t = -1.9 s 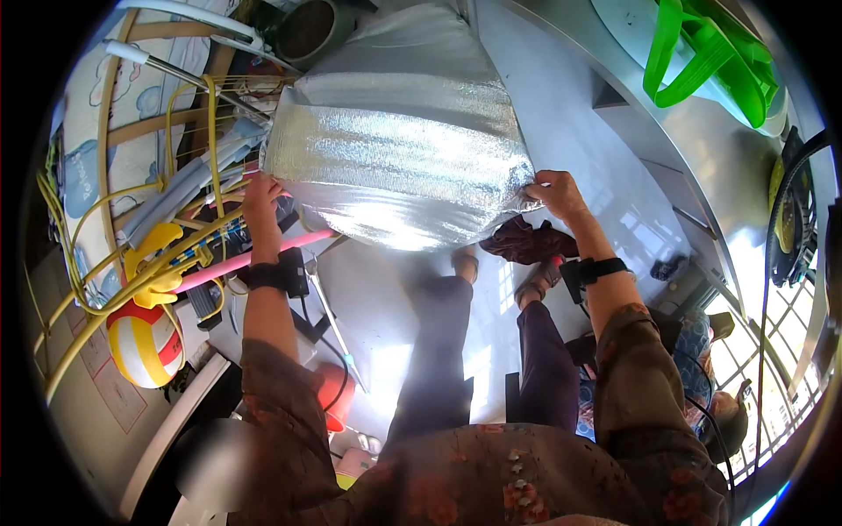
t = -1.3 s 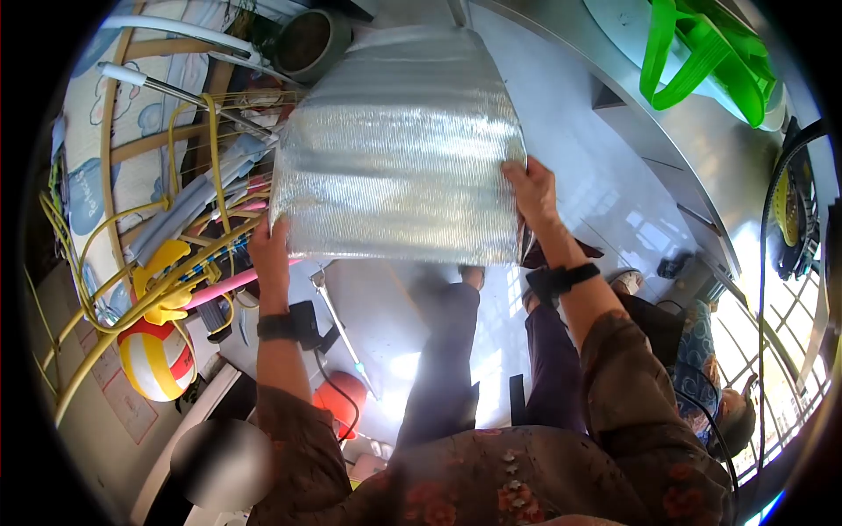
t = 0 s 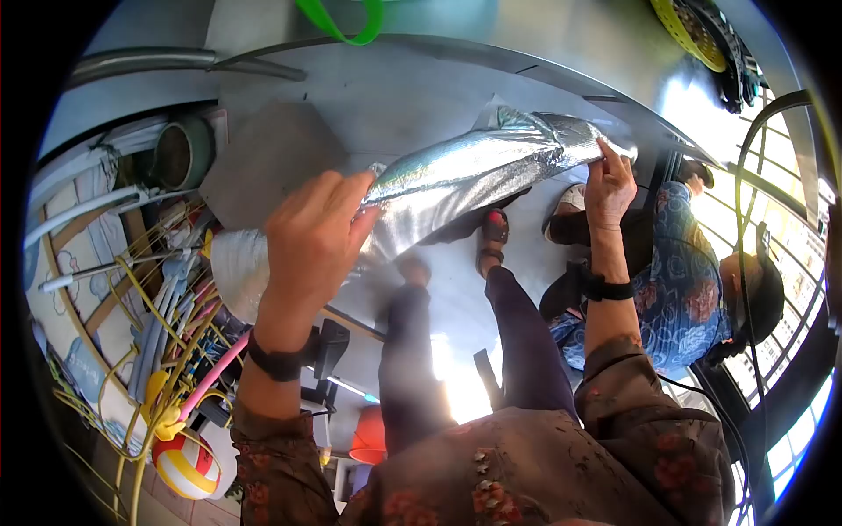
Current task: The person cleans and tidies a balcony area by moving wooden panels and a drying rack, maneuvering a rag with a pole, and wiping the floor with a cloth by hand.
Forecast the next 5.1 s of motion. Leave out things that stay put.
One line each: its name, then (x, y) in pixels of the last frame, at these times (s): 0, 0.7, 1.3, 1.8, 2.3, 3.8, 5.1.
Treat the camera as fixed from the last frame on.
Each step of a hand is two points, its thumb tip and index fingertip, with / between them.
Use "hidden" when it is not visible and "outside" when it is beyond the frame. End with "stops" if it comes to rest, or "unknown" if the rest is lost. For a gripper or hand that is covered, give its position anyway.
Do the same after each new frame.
silver foil insulation sheet: (441, 184) (490, 123) (503, 100) (526, 97) (546, 90) (539, 73) (521, 67)
left hand: (367, 213)/(368, 181) (436, 90)/(432, 80) (483, 55)/(476, 36) (489, 30)/(485, 17) (496, 40)/(488, 27) (487, 43)/(503, 32) (336, 202)/(327, 190)
right hand: (596, 156)/(598, 140) (624, 135)/(630, 128) (636, 94)/(636, 94) (609, 52)/(618, 45) (612, 55)/(619, 47) (587, 64)/(596, 58) (552, 81)/(561, 72)

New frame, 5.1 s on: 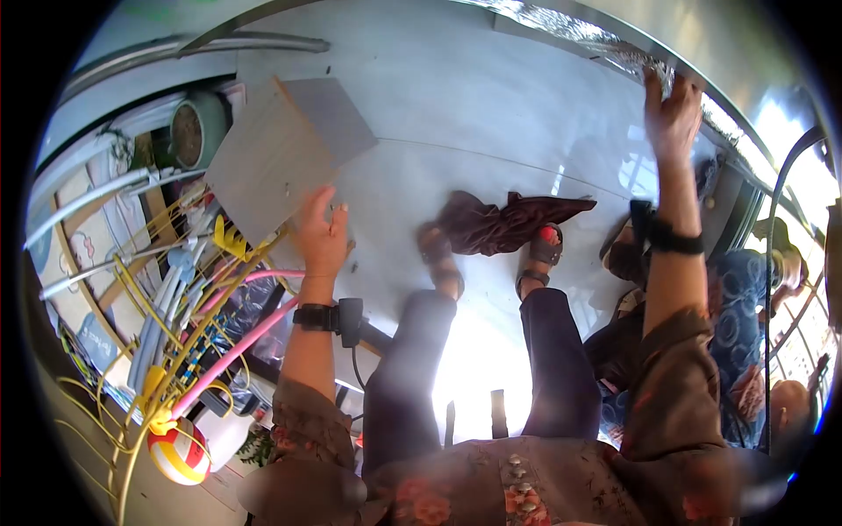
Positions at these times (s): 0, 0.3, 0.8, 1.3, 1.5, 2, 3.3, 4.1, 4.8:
silver foil insulation sheet: (605, 46) (632, 39) stops
small grey wooden panel stool: (276, 158) (276, 158) (276, 158) (272, 162) (284, 158) (322, 170) (348, 161) (483, 135) (499, 131)
left hand: (341, 209)/(332, 192) (335, 273)/(327, 262) (280, 222)/(270, 212) (272, 240)/(271, 239) (255, 232)/(258, 236) (317, 244)/(323, 249) (325, 262)/(326, 258) (481, 244)/(483, 243) (356, 332)/(362, 335)
right hand: (651, 73)/(664, 62) (441, 197)/(432, 165) (359, 213)/(362, 204) (326, 173)/(341, 169) (327, 175)/(338, 175) (406, 144)/(417, 141) (418, 203)/(424, 202) (566, 129)/(559, 130) (441, 300)/(448, 279)

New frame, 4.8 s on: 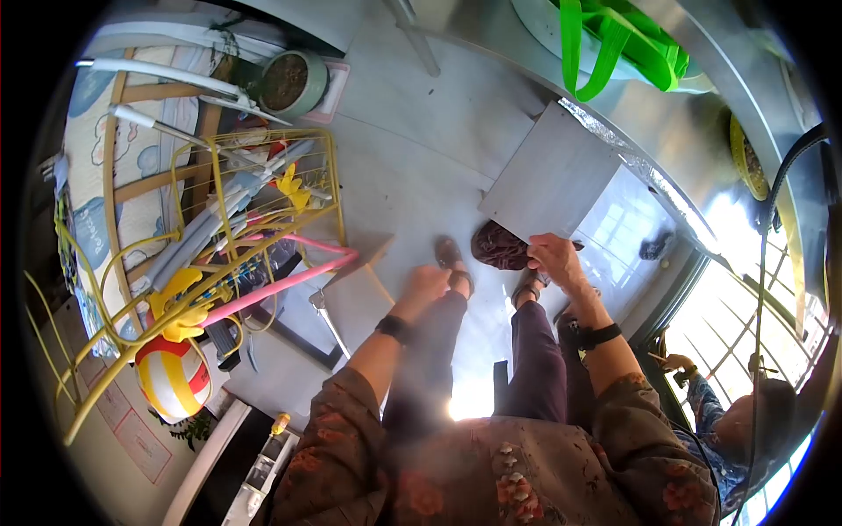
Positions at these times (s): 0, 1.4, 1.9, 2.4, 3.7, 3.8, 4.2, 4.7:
metal clothes pole with teal collar: (333, 331) (333, 331) (336, 345) (344, 370) (362, 384) (364, 383) (361, 385) (359, 371)
left hand: (453, 271)/(448, 278) (359, 401)/(359, 403) (331, 412)/(336, 411) (338, 431)/(343, 427) (341, 442)/(345, 440) (341, 440)/(345, 437) (338, 416)/(332, 407) (357, 418)/(348, 401)

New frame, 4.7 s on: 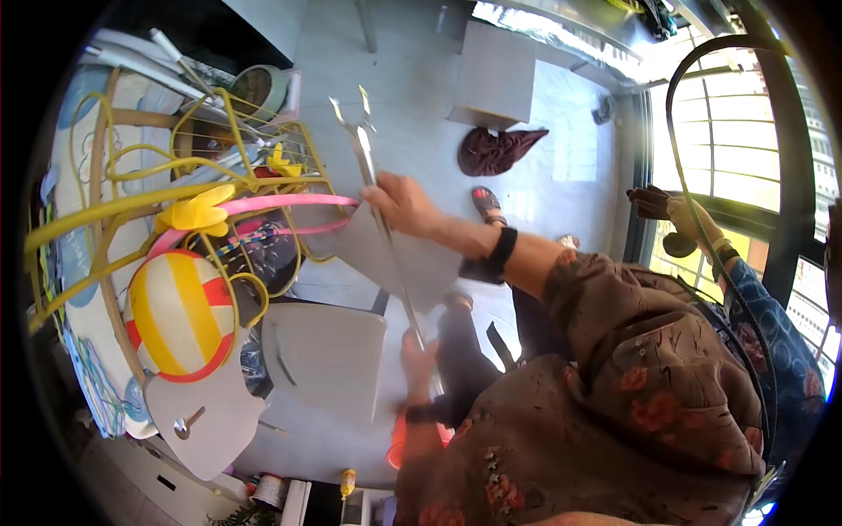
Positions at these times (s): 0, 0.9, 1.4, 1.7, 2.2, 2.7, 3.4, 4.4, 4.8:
metal clothes pole with teal collar: (410, 316) (487, 283) (448, 280) (424, 232) (439, 270) (427, 288) (428, 259) (431, 242) (418, 257)
dark maroon rag: (495, 150) (496, 146) (464, 133) (447, 121) (446, 127) (449, 127) (449, 118) (441, 97) (444, 91)
left hand: (435, 341)/(415, 327) (490, 312)/(476, 305) (460, 396)/(450, 393) (464, 344)/(458, 344) (452, 379)/(444, 371) (436, 384)/(426, 380) (437, 357)/(428, 347) (442, 342)/(433, 330) (434, 353)/(426, 343)
right hand: (367, 190)/(379, 198) (486, 225)/(492, 222) (443, 228)/(445, 228) (401, 190)/(405, 187) (490, 149)/(486, 155) (518, 105)/(513, 110) (458, 167)/(461, 169) (488, 112)/(485, 121) (514, 98)/(506, 104)

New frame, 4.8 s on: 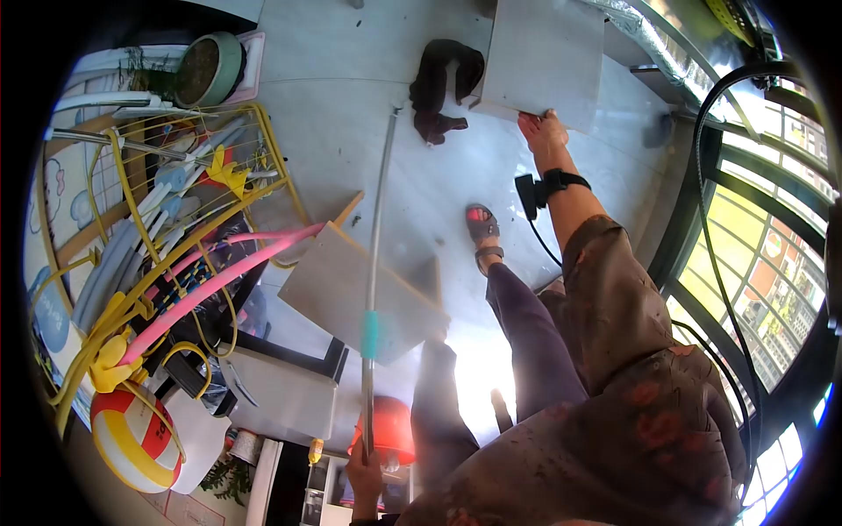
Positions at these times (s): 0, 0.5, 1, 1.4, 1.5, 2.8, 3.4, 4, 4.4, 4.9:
metal clothes pole with teal collar: (371, 333) (384, 303) (415, 257) (407, 184) (405, 182) (403, 225) (407, 325) (335, 202) (292, 184) (362, 253)
dark maroon rag: (441, 85) (441, 85) (435, 69) (426, 20) (426, 20) (408, 44) (407, 92) (322, 55) (292, 54) (318, 52)
left hand: (373, 452)/(368, 438) (375, 440)/(366, 419) (411, 400)/(410, 385) (419, 333)/(415, 311) (417, 333)/(413, 312) (405, 371)/(406, 353) (406, 462)/(408, 460) (364, 329)/(368, 329) (326, 312)/(332, 303) (377, 393)/(381, 378)
right hand: (549, 108)/(536, 112) (504, 162)/(497, 165) (420, 184)/(423, 172) (406, 115)/(414, 103) (407, 112)/(415, 101) (404, 152)/(414, 140) (405, 272)/(414, 265) (325, 164)/(339, 116) (286, 150)/(297, 107) (357, 216)/(376, 172)

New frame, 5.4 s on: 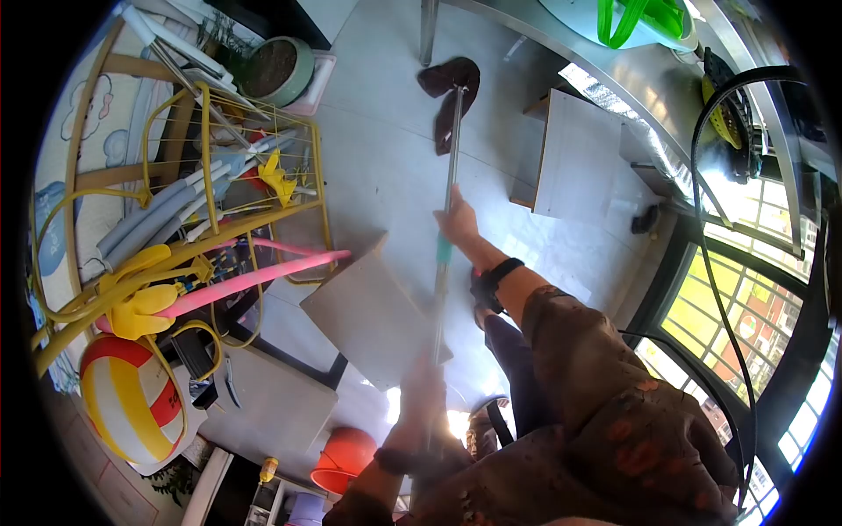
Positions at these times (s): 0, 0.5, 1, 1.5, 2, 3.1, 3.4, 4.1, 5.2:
metal clothes pole with teal collar: (443, 250) (441, 181) (445, 254) (403, 285) (375, 383) (364, 342) (427, 411) (374, 494) (255, 459)
dark maroon rag: (453, 92) (453, 76) (459, 90) (450, 114) (414, 195) (441, 240) stops
left hand: (436, 366)/(439, 356) (451, 290)/(453, 290) (446, 362)/(448, 352) (385, 394)/(387, 382) (386, 500)/(389, 491) (398, 472)/(403, 470) outside (391, 504)/(381, 502) (275, 476)/(275, 476)
right hand: (438, 212)/(457, 182) (431, 153)/(442, 130) (440, 214)/(460, 186) (401, 246)/(422, 223) (367, 340)/(381, 310) (347, 306)/(355, 285) (417, 367)/(424, 332) (355, 490)/(362, 479) (348, 504)/(345, 486)

